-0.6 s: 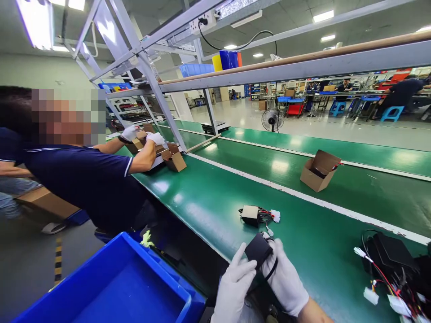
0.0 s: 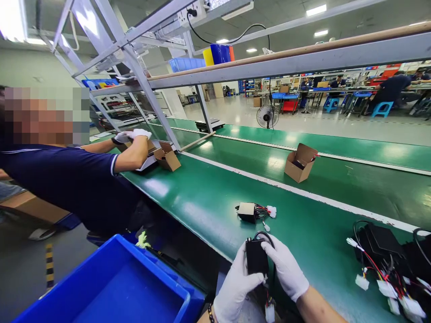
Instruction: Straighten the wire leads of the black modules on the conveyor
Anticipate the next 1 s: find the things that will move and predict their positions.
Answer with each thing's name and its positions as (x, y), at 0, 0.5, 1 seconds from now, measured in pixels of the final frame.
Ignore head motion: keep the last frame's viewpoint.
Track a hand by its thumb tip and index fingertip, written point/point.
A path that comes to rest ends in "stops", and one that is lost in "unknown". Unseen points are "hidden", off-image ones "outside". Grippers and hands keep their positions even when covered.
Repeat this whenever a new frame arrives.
left hand: (264, 275)/(255, 240) (255, 252)/(260, 249) (245, 240)/(267, 249)
right hand: (263, 242)/(257, 234) (254, 262)/(252, 240) (256, 248)/(254, 234)

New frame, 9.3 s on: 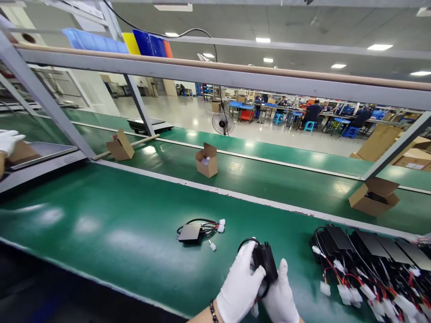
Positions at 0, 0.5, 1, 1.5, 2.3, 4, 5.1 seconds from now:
black module with wire leads: (265, 262) (274, 255) (266, 264) (247, 260) (245, 270) (245, 277) (250, 266)
left hand: (261, 268)/(256, 241) (248, 267)/(253, 251) (252, 248)/(269, 245) (247, 257)/(250, 252) (242, 277)/(240, 258) unknown
right hand: (273, 270)/(258, 251) (287, 251)/(261, 261) (260, 273)/(289, 249) (313, 259)/(304, 241) (291, 262)/(283, 256) (295, 270)/(293, 266) (307, 255)/(295, 245)

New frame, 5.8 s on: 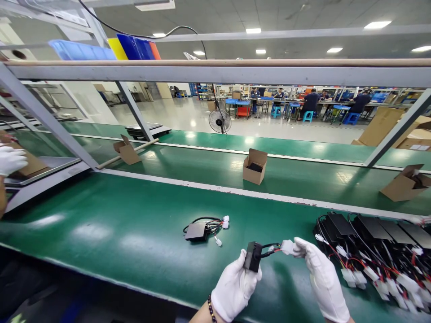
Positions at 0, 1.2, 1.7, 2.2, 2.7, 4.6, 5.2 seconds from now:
black module with wire leads: (253, 257) (260, 260) (264, 265) (260, 268) (273, 270) (342, 221) (342, 221)
black module with wire leads: (195, 231) (195, 231) (195, 231) (195, 231) (195, 231) (197, 231) (231, 249)
left hand: (245, 252)/(254, 253) (260, 264)/(255, 246) (262, 269)/(262, 253) (264, 263)/(263, 255) (262, 259)/(267, 247) (194, 238)/(195, 219) (231, 252)/(235, 242)
right hand: (308, 250)/(296, 241) (290, 263)/(288, 252) (256, 280)/(264, 264) (265, 270)/(262, 249) (272, 280)/(273, 247) (360, 225)/(366, 219) (265, 264)/(273, 233)

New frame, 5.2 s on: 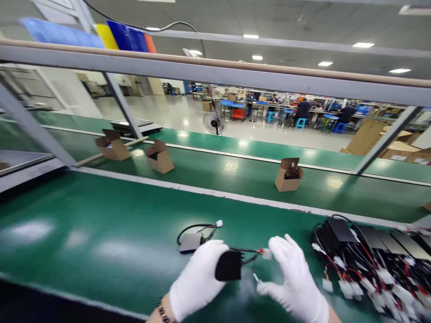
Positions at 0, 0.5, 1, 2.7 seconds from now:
black module with wire leads: (229, 266) (244, 278) (248, 285) (249, 282)
left hand: (227, 266)/(231, 255) (242, 280)/(246, 266) (252, 293)/(249, 271) unknown
right hand: (264, 280)/(272, 245) (249, 288)/(253, 256) (261, 265)/(248, 272) (254, 298)/(260, 265)

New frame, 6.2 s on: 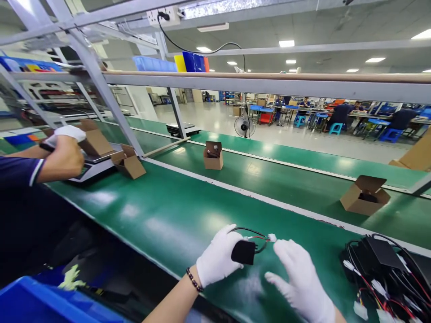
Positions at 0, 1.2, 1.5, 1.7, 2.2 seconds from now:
black module with wire leads: (244, 252) (260, 314) outside (261, 321) (265, 282)
left hand: (239, 262)/(246, 244) outside/(264, 299) outside/(266, 310) outside/(268, 306) (262, 304)/(248, 248)
right hand: (272, 273)/(276, 248) (259, 292)/(261, 301) (259, 303)/(267, 318) (265, 282)/(270, 315) (276, 276)/(262, 266)

